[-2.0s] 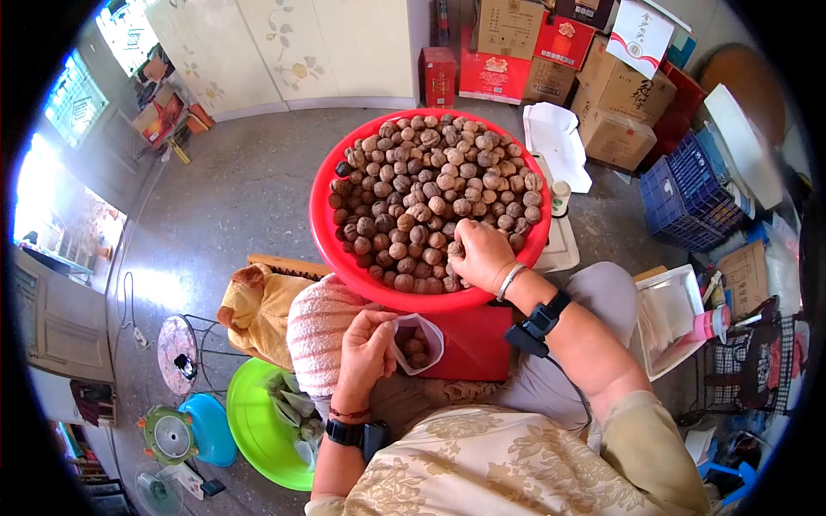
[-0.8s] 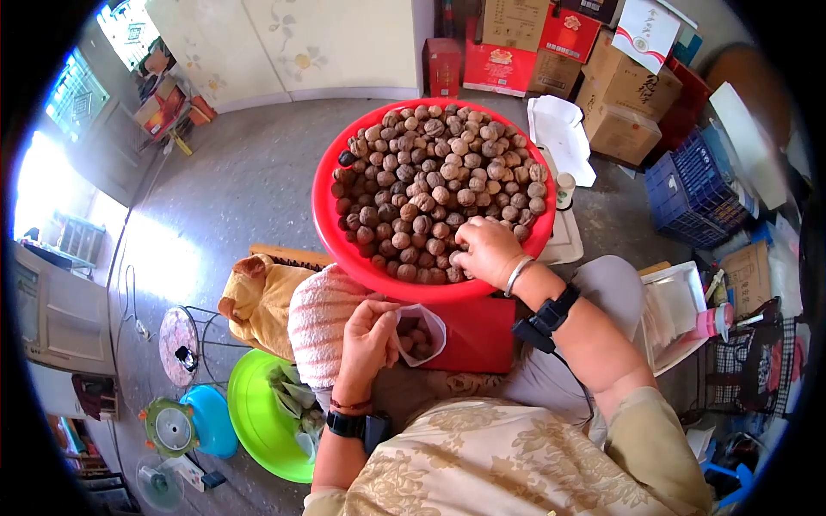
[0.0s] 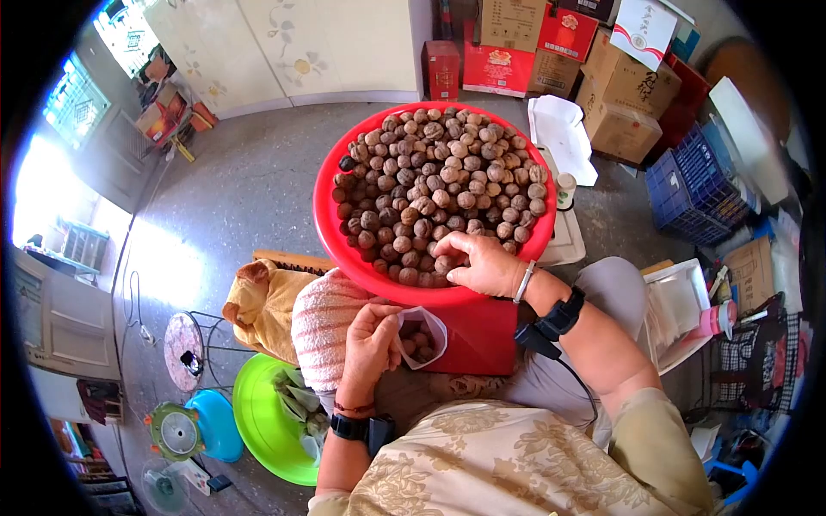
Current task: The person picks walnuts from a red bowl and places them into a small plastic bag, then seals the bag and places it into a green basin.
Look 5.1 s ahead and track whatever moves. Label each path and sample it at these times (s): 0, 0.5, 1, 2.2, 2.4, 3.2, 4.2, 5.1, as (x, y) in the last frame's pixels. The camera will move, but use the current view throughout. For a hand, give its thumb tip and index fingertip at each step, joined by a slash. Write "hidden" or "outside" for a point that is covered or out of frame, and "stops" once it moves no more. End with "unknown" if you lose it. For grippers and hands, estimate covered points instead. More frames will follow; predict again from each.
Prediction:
brown walnut: (444, 264) (422, 327) hidden hidden hidden hidden hidden hidden
brown walnut: hidden hidden hidden hidden hidden (409, 275) (418, 320) hidden
right hand: (449, 269)/(441, 251) (433, 289)/(428, 276) (476, 244)/(478, 239) (432, 294)/(435, 283) (427, 290)/(430, 277) (417, 276)/(402, 265) (414, 302)/(417, 290) (473, 200)/(469, 192)

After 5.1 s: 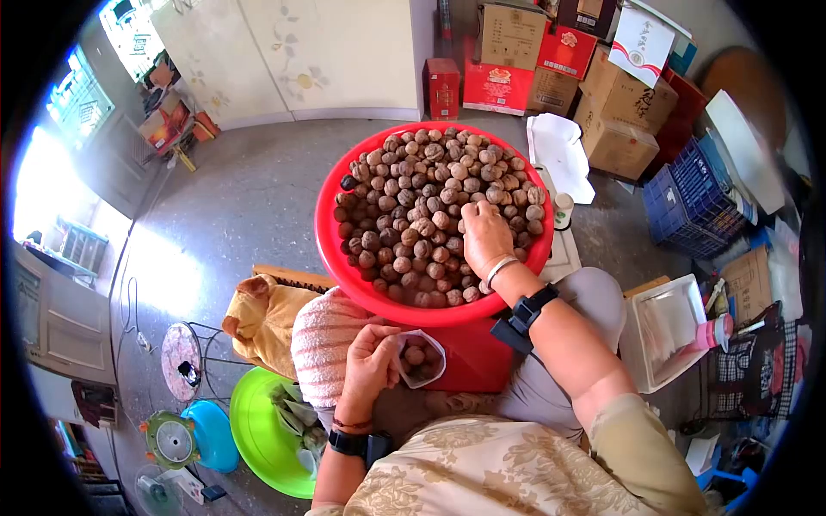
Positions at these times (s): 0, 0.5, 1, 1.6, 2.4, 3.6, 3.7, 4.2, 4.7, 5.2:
brown walnut: hidden (436, 265) (416, 298) hidden hidden hidden hidden hidden hidden hidden
brown walnut: hidden hidden hidden hidden hidden hidden hidden (437, 263) (414, 339) hidden
right hand: (472, 222)/(468, 214) (435, 264)/(442, 255) (429, 299)/(430, 286) (446, 232)/(431, 212) (432, 266)/(434, 254) (442, 258)/(435, 243) (444, 258)/(435, 242) (431, 262)/(436, 259) (414, 325)/(418, 313) (437, 258)/(439, 252)

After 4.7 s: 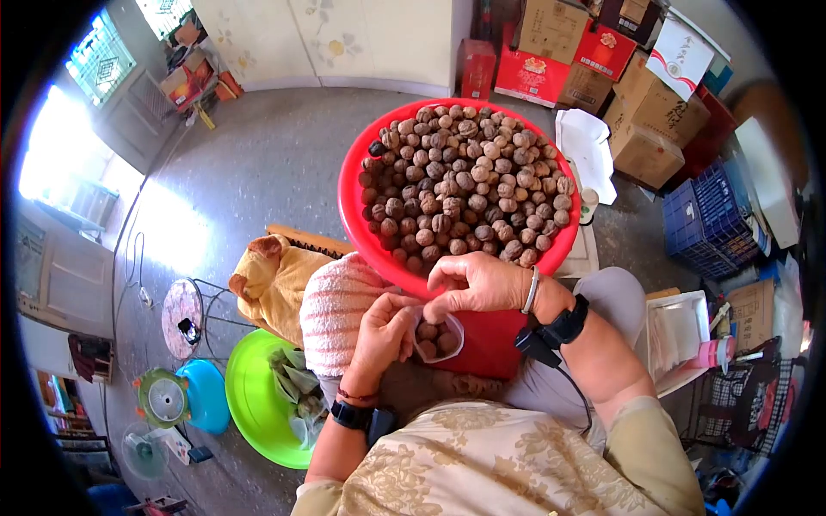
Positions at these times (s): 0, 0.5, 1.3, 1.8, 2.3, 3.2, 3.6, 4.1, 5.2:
small clear plastic zip bag: (438, 337) (436, 335) (437, 334) (436, 339) (436, 349) (455, 358) (455, 359) (438, 356) (241, 401)
left hand: (410, 302)/(415, 303) (411, 303)/(414, 304) (410, 304)/(414, 304) (414, 307)/(418, 305) (426, 325)/(429, 322) (436, 344)/(440, 331) (444, 346)/(441, 342) (421, 356)/(415, 351) (226, 398)/(228, 397)
right hand: (436, 299)/(441, 287) (463, 235)/(465, 228) (457, 237)/(459, 224) (451, 327)/(462, 313) (452, 333)/(456, 345) (467, 336)/(466, 334) (468, 334)/(469, 331) (459, 328)/(462, 322) (474, 357)/(476, 344)

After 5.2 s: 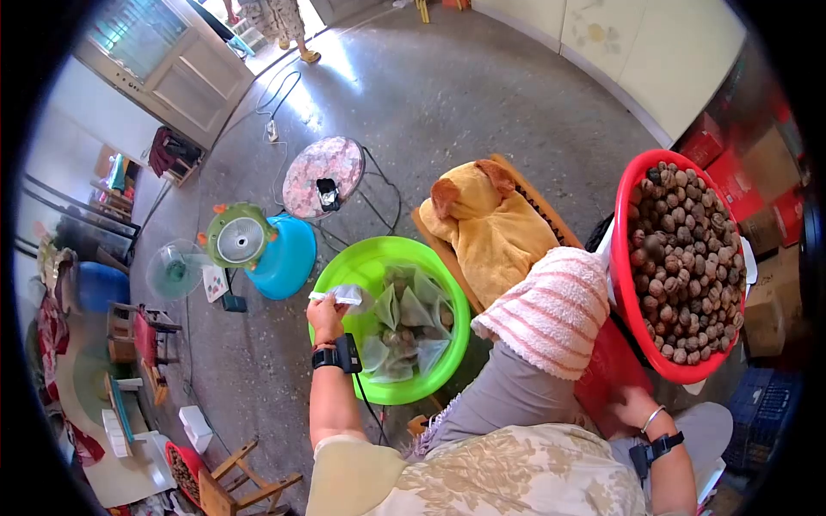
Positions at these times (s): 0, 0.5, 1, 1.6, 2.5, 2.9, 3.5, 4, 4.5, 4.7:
small clear plastic zip bag: (346, 301) (361, 285) hidden hidden hidden hidden hidden hidden hidden hidden
small clear plastic zip bag: hidden hidden hidden hidden (695, 472) (712, 474) (670, 419) (653, 395) (652, 385) (653, 385)
left hand: (331, 289)/(333, 288) (352, 274)/(352, 270) (394, 276)/(392, 263) (609, 284)/(611, 270) (621, 300)/(622, 289) (624, 301)/(625, 290) (683, 406)/(677, 398) (669, 381)/(658, 384) (661, 373)/(657, 376) (662, 373)/(656, 378)
right hand: (610, 406)/(614, 395) (615, 403)/(615, 397) (611, 401)/(612, 394) (697, 434)/(697, 428) (700, 476)/(695, 479) (717, 476)/(713, 476) (682, 417)/(679, 413) (662, 397)/(656, 392) (657, 394)/(654, 391) (659, 388)/(657, 385)

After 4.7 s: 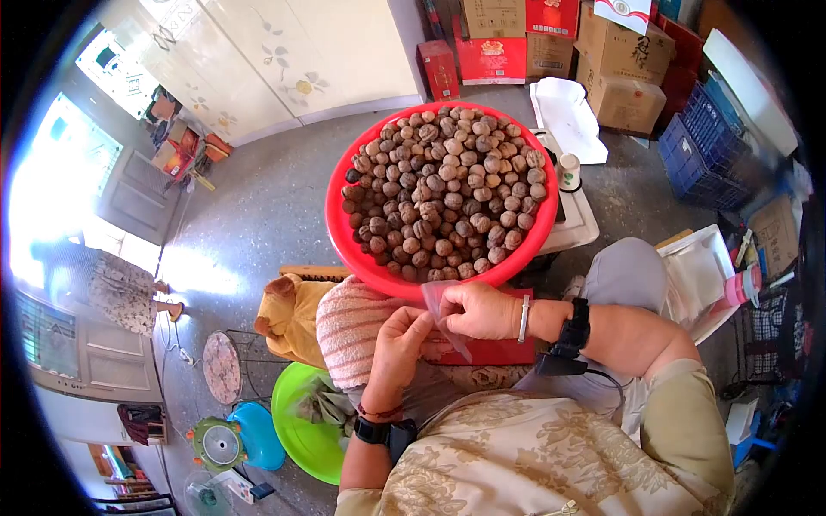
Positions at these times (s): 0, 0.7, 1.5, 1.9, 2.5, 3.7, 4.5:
small clear plastic zip bag: (445, 320) (450, 330) (443, 341) (447, 338) (444, 333) (440, 313) (432, 305)
right hand: (442, 320)/(446, 318) (442, 314)/(446, 306) (441, 308)/(446, 316) (438, 309)/(441, 318) (442, 303)/(439, 313) (448, 312)/(456, 303) (444, 319)/(459, 310)

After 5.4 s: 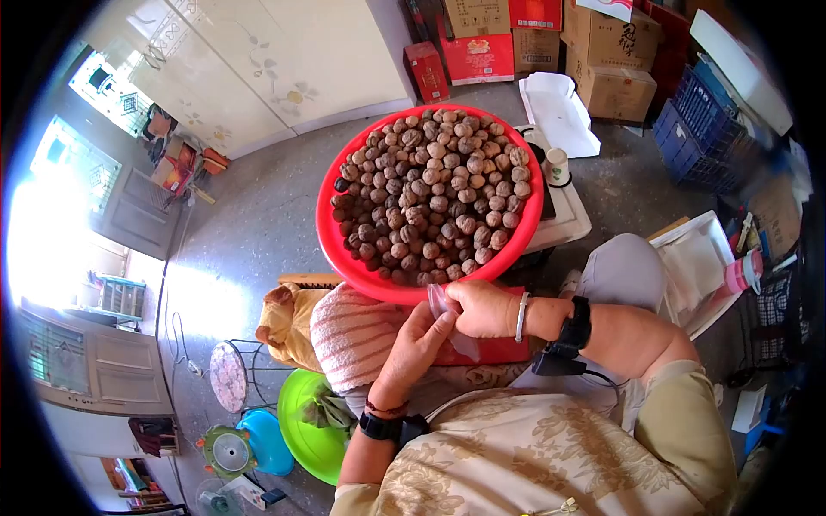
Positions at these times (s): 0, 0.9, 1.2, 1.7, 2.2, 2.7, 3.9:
small clear plastic zip bag: (452, 322) (471, 329) (466, 328) (464, 328) (462, 327) (454, 318) (463, 319)
brown walnut: hidden hidden (399, 249) (424, 279) hidden hidden hidden
left hand: (449, 310)/(453, 307) (419, 303)/(413, 296) (395, 253)/(390, 239) (416, 278)/(413, 265) (454, 323)/(452, 302) (432, 297)/(427, 293) (448, 317)/(443, 295)
right hand: (453, 315)/(451, 309) (465, 301)/(480, 299) (458, 303)/(476, 302) (458, 296)/(473, 297) (463, 297)/(478, 299) (458, 297)/(473, 298) (463, 286)/(474, 291)

